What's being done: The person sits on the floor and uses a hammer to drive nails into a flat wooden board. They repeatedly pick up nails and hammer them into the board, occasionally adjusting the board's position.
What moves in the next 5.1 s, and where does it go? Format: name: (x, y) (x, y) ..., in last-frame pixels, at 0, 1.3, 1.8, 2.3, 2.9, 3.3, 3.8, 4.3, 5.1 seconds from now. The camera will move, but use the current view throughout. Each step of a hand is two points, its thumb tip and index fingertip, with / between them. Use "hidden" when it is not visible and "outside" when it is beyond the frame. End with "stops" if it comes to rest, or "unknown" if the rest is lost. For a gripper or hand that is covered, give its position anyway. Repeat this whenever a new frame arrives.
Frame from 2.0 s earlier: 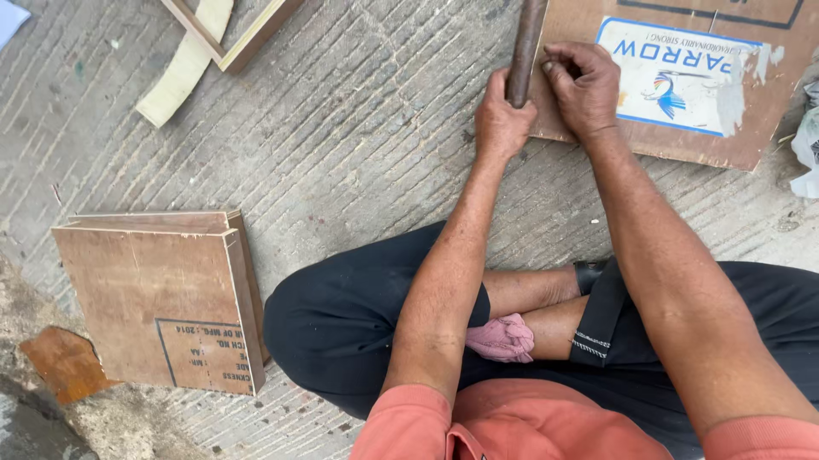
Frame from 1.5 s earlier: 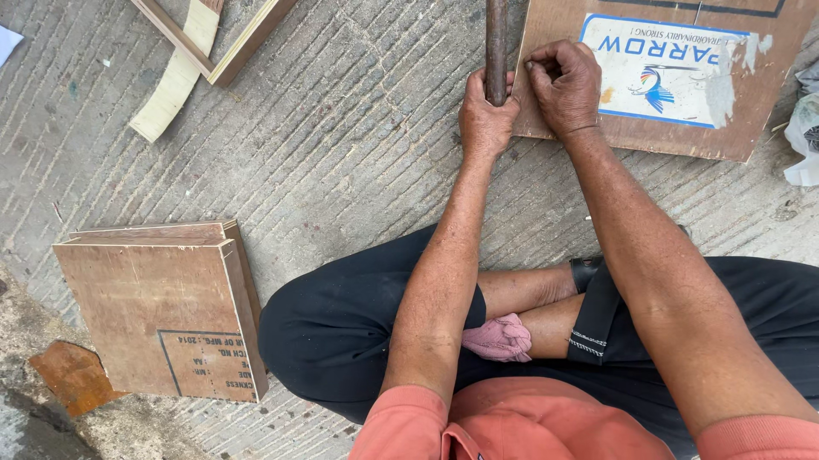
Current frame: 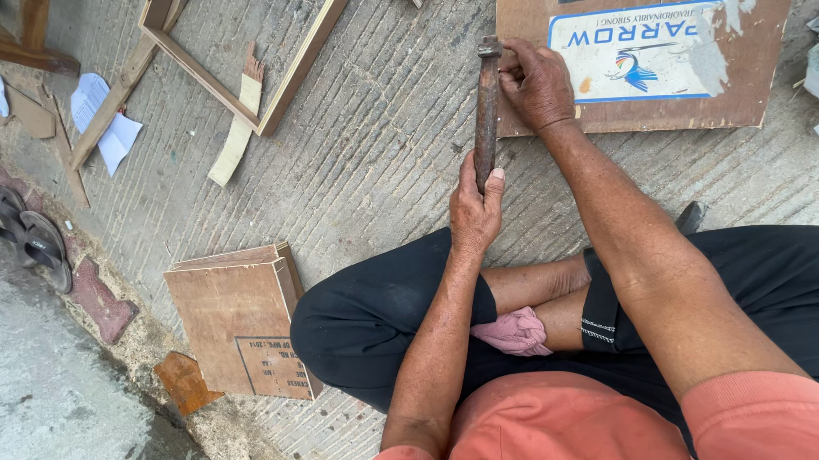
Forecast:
hammer with wooden handle: (486, 112) (478, 106) (487, 121) (484, 115) (480, 119) (441, 128) (471, 138) (486, 128) (481, 129)
left hand: (499, 174)/(478, 153) (487, 183)/(466, 158) (490, 179)/(472, 153) (491, 176)/(470, 154) (486, 174)/(466, 156) (453, 168)/(455, 177) (495, 180)/(491, 187) (514, 180)/(505, 175) (511, 178)/(502, 171)
right hand: (504, 75)/(505, 42) (528, 69)/(523, 31) (528, 66)/(520, 35) (527, 65)/(519, 36) (522, 64)/(515, 38) (524, 81)/(515, 61) outside (657, 3)/outside (608, 50)/(609, 37)

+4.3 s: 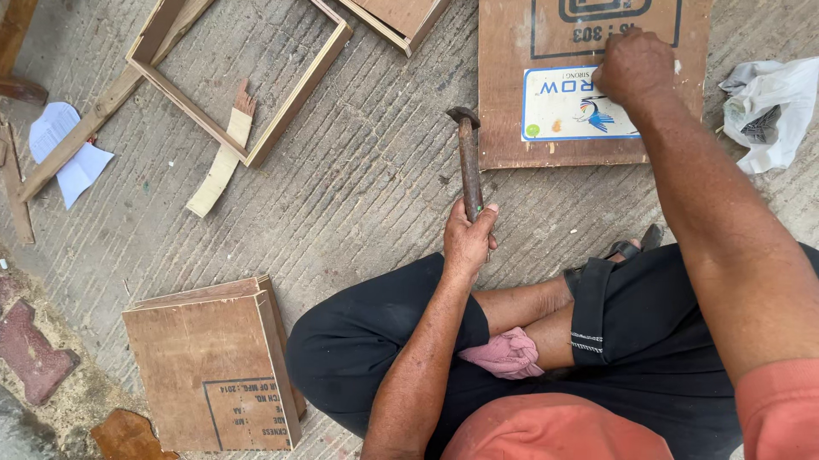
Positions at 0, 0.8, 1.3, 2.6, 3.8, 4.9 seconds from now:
hammer with wooden handle: (468, 161) (464, 162) (463, 161) (464, 166) (468, 75) (461, 122)
left hand: (494, 206)/(486, 203) (492, 206)/(483, 200) (488, 206)/(479, 205) (491, 211)/(475, 201) (489, 127)/(471, 111) (471, 165)/(455, 155)
right hand: (602, 66)/(620, 48) (567, 100)/(567, 90) (572, 97)/(572, 67) (487, 78)/(486, 72) (481, 90)/(481, 87) (474, 91)/(470, 68)

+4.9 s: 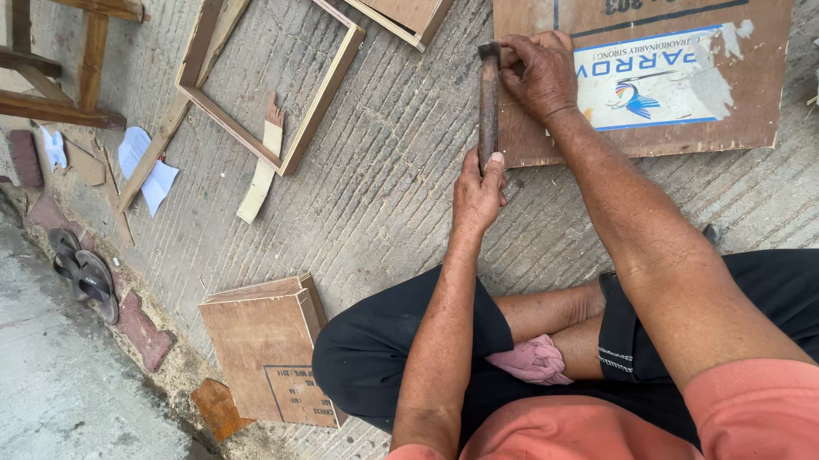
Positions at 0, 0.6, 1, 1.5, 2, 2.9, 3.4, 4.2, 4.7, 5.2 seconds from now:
hammer with wooden handle: (489, 107) (489, 103) (487, 108) (496, 88) (489, 103) (486, 118) (487, 111) (490, 119) (449, 109) (490, 147)
left hand: (500, 155)/(485, 143) (499, 158)/(487, 140) (497, 157)/(488, 144) (497, 166)/(477, 137) (497, 167)/(479, 145) (488, 164)/(472, 149) (493, 172)/(481, 157) (493, 166)/(476, 164) (481, 154)/(462, 153) (525, 189)/(510, 192)
right hand: (506, 67)/(499, 43) (510, 67)/(503, 37) (516, 71)/(509, 30) (532, 55)/(518, 28) (531, 53)/(514, 19) (530, 55)/(513, 21) (532, 55)/(515, 20) (534, 54)/(517, 11) (549, 35)/outside (707, 31)/outside

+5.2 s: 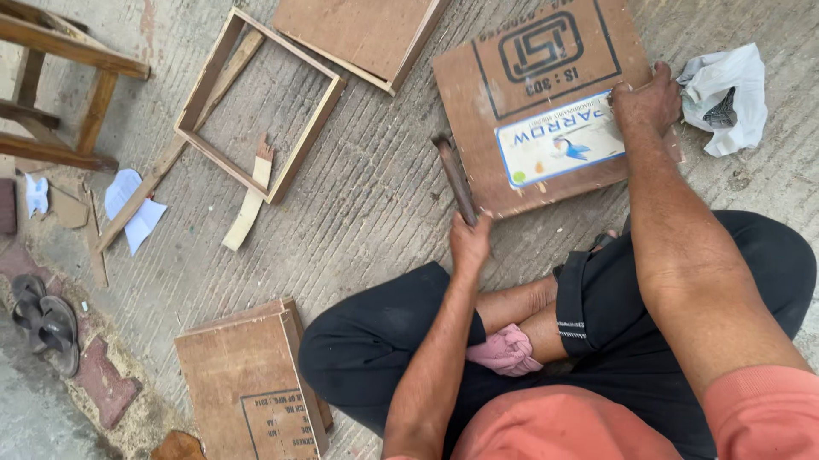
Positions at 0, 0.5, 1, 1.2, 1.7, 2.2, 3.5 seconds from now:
hammer with wooden handle: (456, 179) (492, 194) (362, 147) (375, 141) (442, 140) (418, 148) (469, 210)
plywood board with Sparrow label: (550, 102) (506, 123) (499, 129) (497, 130) (529, 124) (539, 106) (537, 194)
left hand: (488, 212)/(476, 217) (512, 230)/(499, 227) (400, 150)/(391, 159) (410, 152)/(398, 157) (463, 178)/(441, 169) (450, 177)/(433, 176) (492, 258)/(478, 252)
right hand: (611, 86)/(665, 54) (590, 88)/(625, 41) (569, 156)/(610, 138) (571, 148)/(609, 124) (529, 162)/(536, 118) (511, 186)/(494, 163) (728, 100)/(735, 95)

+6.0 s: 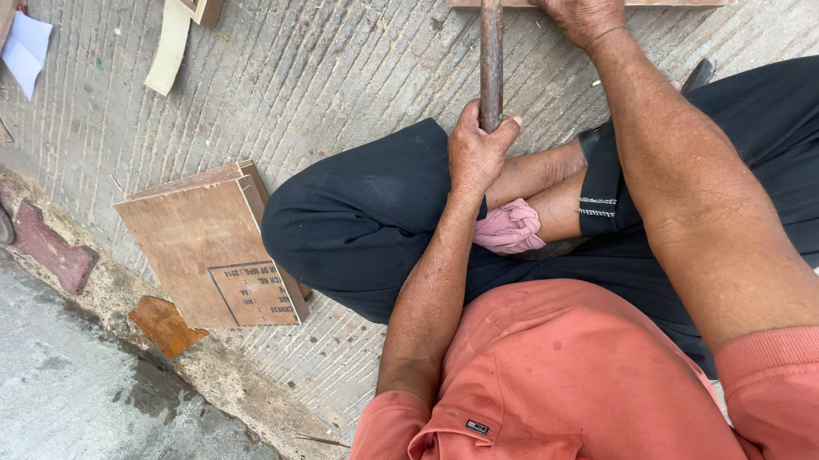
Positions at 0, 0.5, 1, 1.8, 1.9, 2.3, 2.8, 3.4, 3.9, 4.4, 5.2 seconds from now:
hammer with wooden handle: (491, 57) (496, 56) (508, 50) (503, 52) (502, 51) (496, 42) (479, 46) (430, 36) (455, 39) (446, 53) (462, 77)
left hand: (519, 119)/(498, 110) (522, 120)/(500, 109) (523, 115)/(505, 112) (510, 121)/(492, 110) (508, 116)/(490, 108) (503, 113)/(487, 110) (499, 120)/(485, 107) (410, 80)/(389, 69) (421, 83)/(407, 72) (422, 88)/(411, 69) (430, 98)/(419, 76)

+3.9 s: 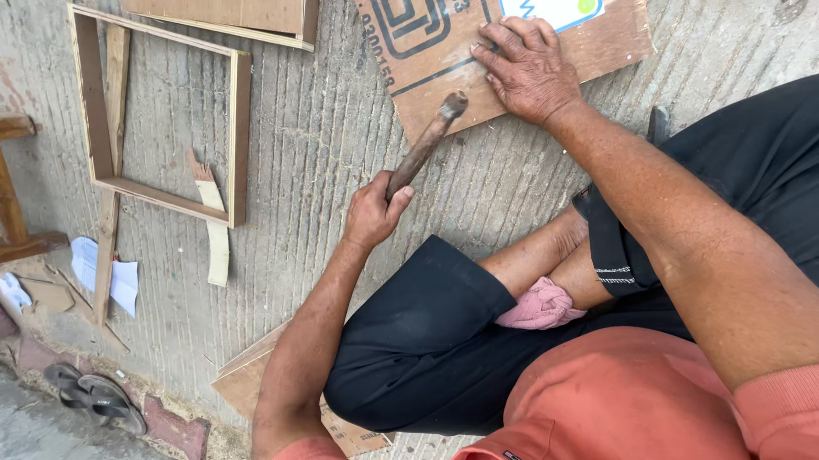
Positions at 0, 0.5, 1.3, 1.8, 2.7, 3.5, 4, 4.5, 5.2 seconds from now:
hammer with wooden handle: (425, 146) (421, 162) (443, 173) (433, 150) (427, 141) (420, 190) (437, 179) stops
left hand: (411, 194)/(397, 186) (412, 198)/(398, 184) (423, 201)/(407, 186) (420, 193)/(403, 184) (409, 184)/(387, 180) (412, 235)/(389, 222) (423, 228)/(404, 212) stops
right hand: (489, 76)/(481, 51) (494, 79)/(487, 56) (495, 77)/(487, 53) (489, 81)/(480, 56) (476, 74)/(464, 43) unknown

